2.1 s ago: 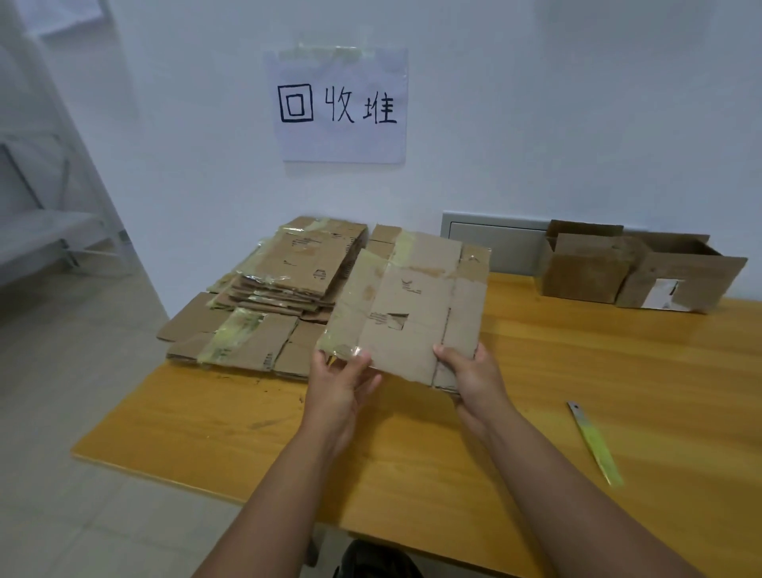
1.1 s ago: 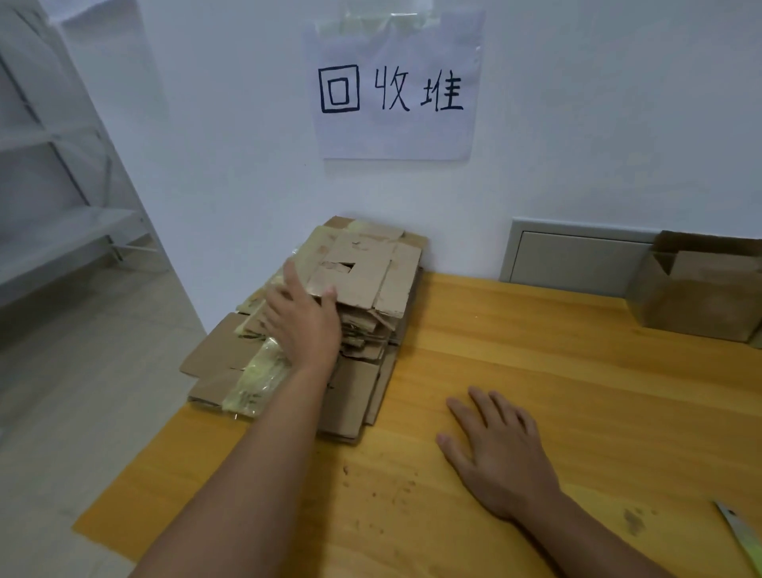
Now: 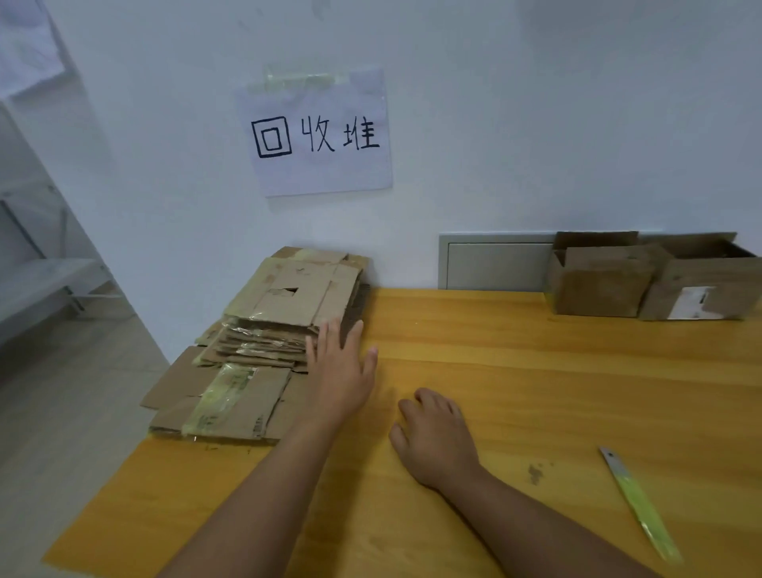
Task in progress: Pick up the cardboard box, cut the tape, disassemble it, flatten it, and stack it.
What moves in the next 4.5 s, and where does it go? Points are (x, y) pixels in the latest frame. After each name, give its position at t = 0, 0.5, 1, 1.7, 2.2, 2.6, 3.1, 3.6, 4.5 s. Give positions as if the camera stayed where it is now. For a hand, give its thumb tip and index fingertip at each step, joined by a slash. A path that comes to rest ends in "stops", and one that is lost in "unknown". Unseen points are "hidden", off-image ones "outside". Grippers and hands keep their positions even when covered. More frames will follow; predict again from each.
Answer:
small taped cardboard box: (599, 277) (599, 277) (599, 277) (591, 279) (514, 331) (507, 383) (536, 419) (542, 439) (492, 461)
yellow utility knife: (641, 505) (641, 505) (641, 505) (641, 505) (641, 505) (645, 491) (651, 470) (657, 438) (528, 422)
left hand: (372, 344)/(357, 319) (509, 379)/(496, 349) (601, 321)/(603, 276) (586, 298)/(589, 277) (511, 369)/(509, 338) (495, 427)/(505, 382) (521, 481)/(514, 426) (563, 509)/(511, 443) (440, 421)/(444, 402)
right hand: (394, 423)/(400, 413) (598, 392)/(598, 371) (624, 401)/(628, 377) (624, 402)/(628, 379) (620, 428)/(631, 423) (621, 503)/(608, 470) (629, 514)/(656, 453) (613, 502)/(647, 410) (522, 462)/(517, 392)

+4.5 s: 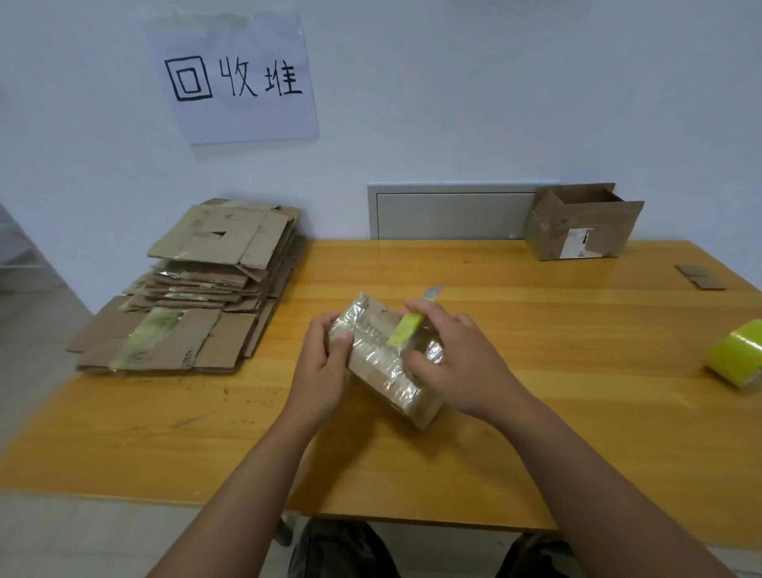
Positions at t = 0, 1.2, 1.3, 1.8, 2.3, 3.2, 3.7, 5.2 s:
small taped cardboard box: (387, 360) (376, 388) (375, 390) (373, 394) (374, 389) (366, 377) (370, 377) (382, 388)
yellow utility knife: (411, 322) (373, 319) (373, 320) (364, 333) (367, 326) (420, 380) (438, 391) (433, 359)
left hand: (344, 330)/(348, 315) (334, 363)/(346, 340) (335, 363)/(347, 341) (335, 363)/(347, 342) (338, 360)/(345, 338) (341, 362)/(344, 345) (340, 363)/(343, 343) (403, 426)/(389, 369)
right hand: (402, 350)/(402, 298) (359, 323)/(343, 303) (357, 319)/(347, 299) (350, 334)/(343, 316) (346, 324)/(343, 311) (396, 377)/(388, 370) (416, 387)/(404, 381) (417, 357)/(410, 324)

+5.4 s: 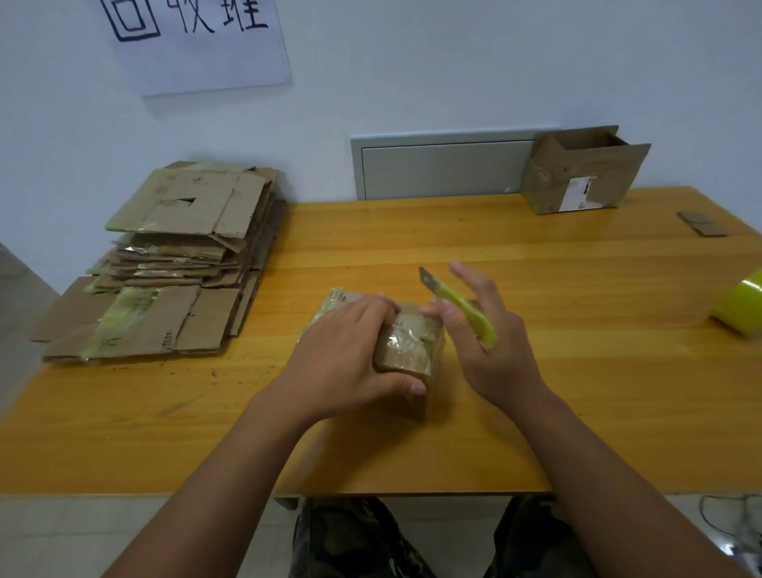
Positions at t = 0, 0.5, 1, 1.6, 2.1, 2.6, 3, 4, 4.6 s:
small taped cardboard box: (387, 352) (395, 343) (396, 344) (395, 346) (397, 348) (400, 347) (401, 344) (399, 346) (396, 349)
yellow utility knife: (462, 309) (496, 345) (489, 336) (489, 337) (502, 343) (509, 339) (502, 340) (523, 341) (505, 343)
left hand: (430, 391)/(395, 330) (443, 381)/(400, 316) (446, 379)/(402, 313) (445, 380)/(402, 320) (446, 380)/(403, 319) (446, 378)/(404, 321) (447, 371)/(425, 318) (441, 367)/(425, 318) (422, 323)/(428, 293)
right hand: (442, 303)/(441, 272) (482, 332)/(474, 331) (473, 325)/(467, 326) (473, 326)/(466, 326) (486, 331)/(479, 333) (496, 326)/(487, 324) (488, 329)/(479, 327) (511, 328)/(503, 327) (492, 334)/(481, 320)

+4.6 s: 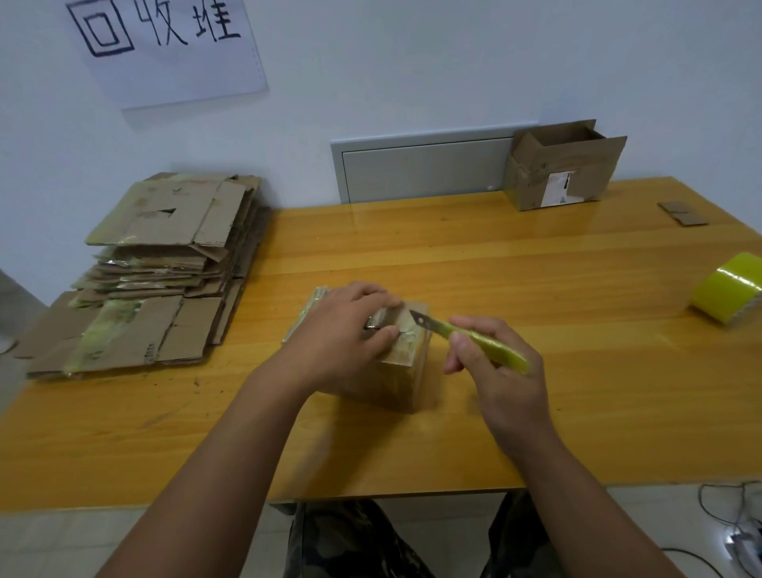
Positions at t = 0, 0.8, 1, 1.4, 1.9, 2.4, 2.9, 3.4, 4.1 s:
small taped cardboard box: (371, 352) (377, 352) (375, 352) (373, 351) (372, 351) (363, 336) (356, 344) stops
yellow utility knife: (473, 342) (478, 330) (457, 326) (443, 305) (476, 273) (438, 342) (462, 304) (448, 311) (467, 317)
left hand: (396, 325)/(402, 294) (397, 317)/(407, 293) (394, 315)/(405, 295) (395, 308)/(405, 295) (433, 344)/(419, 304) (390, 304)/(354, 279) (381, 338)/(376, 308) (414, 355)/(391, 306) (409, 344)/(376, 311)
right hand: (459, 334)/(449, 319) (469, 327)/(459, 322) (453, 321)/(438, 322) (437, 294)/(436, 296) (477, 261)/(465, 263) (420, 331)/(410, 313) (455, 312)/(450, 286) (444, 311)/(433, 305) (459, 317)/(449, 301)

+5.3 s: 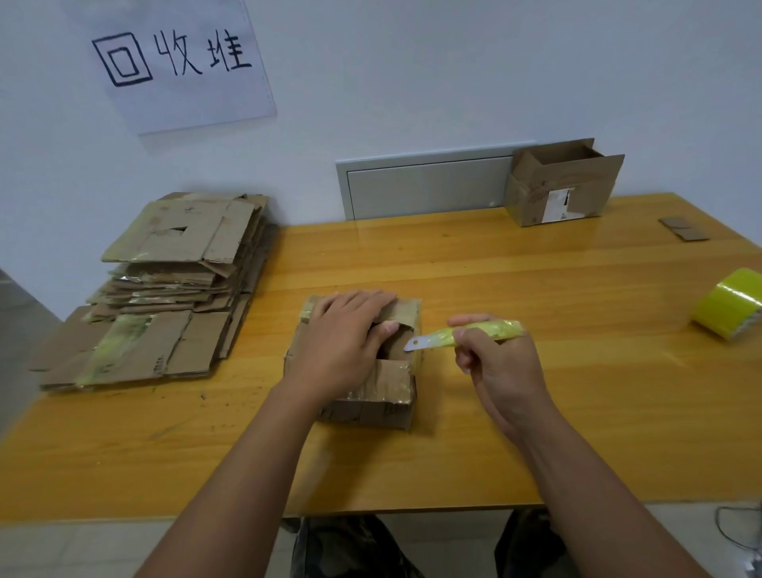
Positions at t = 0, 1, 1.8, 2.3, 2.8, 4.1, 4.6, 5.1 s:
small taped cardboard box: (361, 361) (363, 348) (353, 336) (342, 318) (314, 348) (318, 366) (320, 365) (312, 381)
yellow utility knife: (464, 335) (468, 347) (440, 373) stops
left hand: (392, 316)/(395, 287) (368, 291)/(361, 275) (349, 301)/(319, 254) (320, 318)/(280, 258) (280, 388)/(302, 338) (318, 354)/(304, 329) (336, 377)/(320, 341) (325, 368)/(327, 347)
right hand: (455, 333)/(445, 327) (454, 342)/(453, 319) (388, 308)/(392, 280) (364, 307)/(400, 260) (383, 340)/(380, 304) (334, 353)/(338, 328) (338, 343)/(346, 314) (337, 369)/(353, 357)

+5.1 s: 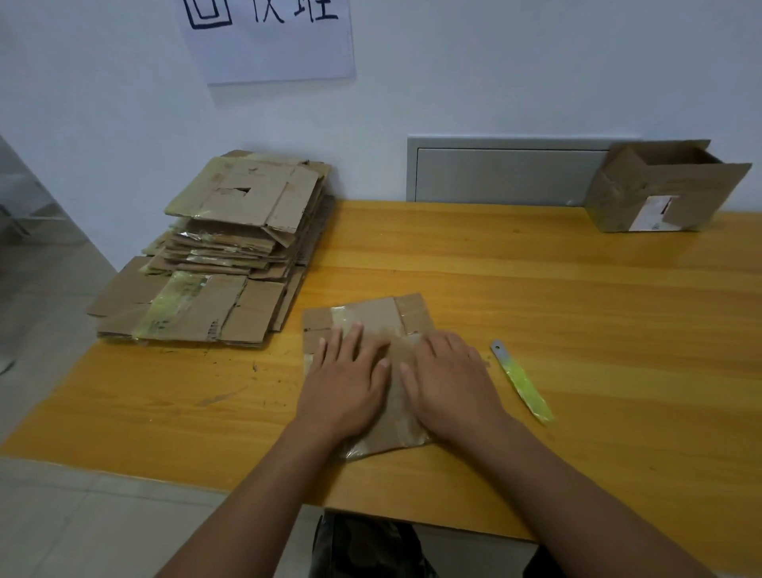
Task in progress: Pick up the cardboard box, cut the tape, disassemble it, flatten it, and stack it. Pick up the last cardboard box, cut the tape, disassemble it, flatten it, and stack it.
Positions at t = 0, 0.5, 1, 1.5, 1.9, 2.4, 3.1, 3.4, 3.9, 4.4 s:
small taped cardboard box: (379, 374) (373, 374) (374, 365) (368, 328) (325, 277) (253, 170) (250, 198) (249, 197) (243, 181) (243, 181)
left hand: (386, 359)/(386, 336) (384, 360)/(373, 325) (343, 363)/(320, 323) (307, 337)/(301, 290) (267, 327)/(230, 269) (188, 219)/(193, 200) (235, 222)/(225, 214) (252, 229)/(237, 213) (375, 301)/(367, 276) (562, 293)/(553, 262)
right hand: (400, 363)/(413, 351) (395, 360)/(396, 326) (401, 356)/(410, 322) (417, 352)/(453, 290) (379, 294)/(377, 249) (284, 177)/(284, 166) (272, 224)/(291, 206) (300, 253)/(310, 223) (437, 301)/(438, 274) (602, 310)/(613, 285)

